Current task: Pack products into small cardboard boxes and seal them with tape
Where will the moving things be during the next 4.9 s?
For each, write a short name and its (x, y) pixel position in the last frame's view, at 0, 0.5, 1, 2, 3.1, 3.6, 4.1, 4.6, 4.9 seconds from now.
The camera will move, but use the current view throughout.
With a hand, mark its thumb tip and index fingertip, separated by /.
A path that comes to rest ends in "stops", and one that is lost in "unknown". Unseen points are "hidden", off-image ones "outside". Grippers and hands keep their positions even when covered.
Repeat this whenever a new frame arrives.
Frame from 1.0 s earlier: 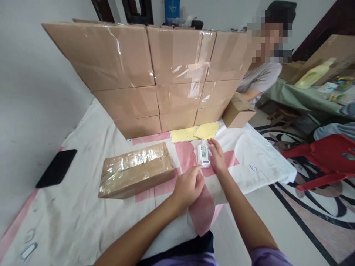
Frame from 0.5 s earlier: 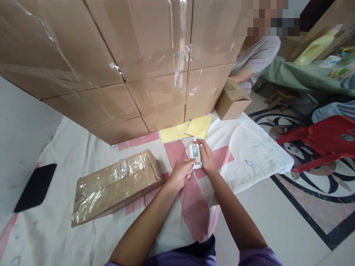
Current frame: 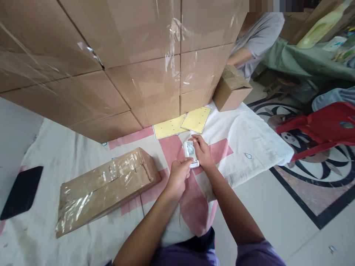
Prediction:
small taped cardboard box: (106, 191) (106, 191) (106, 191) (106, 191) (106, 191) (106, 191) (119, 186) (121, 181) (116, 185)
strip of clear tape: hidden hidden (194, 168) (192, 172) (157, 209) (157, 222) (92, 211) (111, 180) (110, 180)
left hand: (195, 159)/(193, 162) (196, 164)/(192, 171) (196, 169)/(194, 175) (192, 173)/(193, 177) (161, 209)/(163, 194) (156, 225)/(161, 208) (94, 212)/(83, 193) (120, 201)/(110, 186) (112, 213)/(108, 208)
right hand: (195, 139)/(191, 137) (194, 140)/(188, 141) (193, 140)/(189, 142) (196, 140)/(193, 140) (170, 219)/(157, 235) (166, 225)/(162, 244) (100, 217)/(119, 211) (117, 182)/(122, 177) (119, 181)/(119, 177)

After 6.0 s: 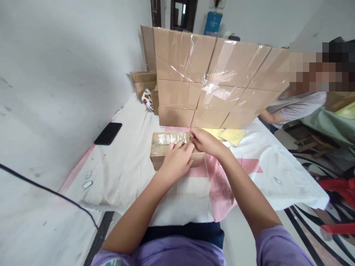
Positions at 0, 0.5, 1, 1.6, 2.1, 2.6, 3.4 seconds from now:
small taped cardboard box: (176, 149) (177, 151) (177, 150) (177, 150) (177, 150) (177, 150) (179, 166)
left hand: (190, 158)/(193, 152) (192, 157)/(196, 151) (185, 157)/(189, 153) (184, 158)/(193, 155) (187, 161)/(194, 155) (191, 159)/(194, 149) (181, 186)/(193, 175)
right hand: (193, 138)/(196, 139) (198, 139)/(199, 140) (196, 140)/(197, 140) (194, 141)/(195, 141) (193, 140)/(194, 133) (192, 142)/(193, 135) (198, 202)/(215, 176)

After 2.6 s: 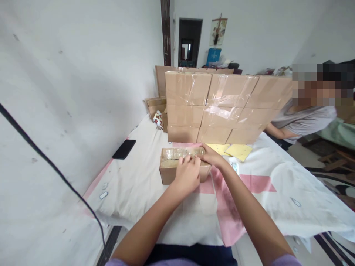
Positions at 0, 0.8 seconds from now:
small taped cardboard box: (184, 165) (193, 185)
left hand: (195, 173)/(198, 163) (187, 199)/(197, 189)
right hand: (197, 157)/(198, 150) (204, 218)/(219, 190)

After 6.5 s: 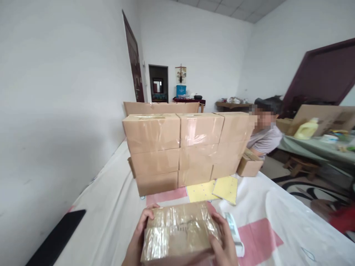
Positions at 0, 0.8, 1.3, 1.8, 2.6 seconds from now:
small taped cardboard box: (179, 235) hidden hidden (194, 230) (194, 230)
right hand: (210, 229)/(212, 215) (233, 247)/(229, 215) (238, 212)/(239, 201) (233, 222)/(228, 210) (233, 218)/(227, 212)

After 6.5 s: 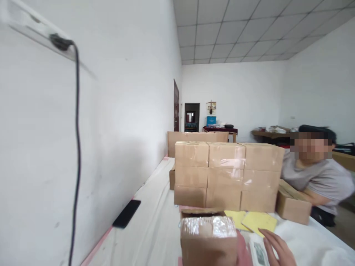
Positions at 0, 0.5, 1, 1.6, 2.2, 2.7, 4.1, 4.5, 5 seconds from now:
strip of clear tape: hidden (215, 256) (212, 264) (209, 257) (210, 260) (214, 236) (203, 218) (202, 216) hidden
right hand: (261, 239)/(257, 231) (218, 260)/(214, 248) (213, 265)/outside (209, 257)/(207, 259) (213, 262)/(211, 247) (215, 236)/(214, 238) (203, 218)/(206, 216) (201, 215)/(207, 214) (215, 212)/(220, 206)

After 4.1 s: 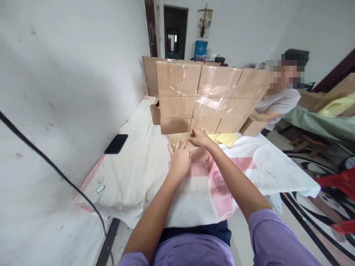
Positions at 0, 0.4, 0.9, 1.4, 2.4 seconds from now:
small taped cardboard box: (189, 148) (189, 147) (192, 147) (193, 148) (194, 153)
small white sticker: hidden hidden (167, 146) (178, 145) (212, 142)
left hand: (189, 153)/(191, 142) (189, 151)/(193, 143) (163, 143)/(165, 141) (168, 145)/(170, 143) (208, 139)/(210, 138)
right hand: (189, 138)/(192, 137) (188, 137)/(193, 136) (200, 133)/(204, 130) unknown

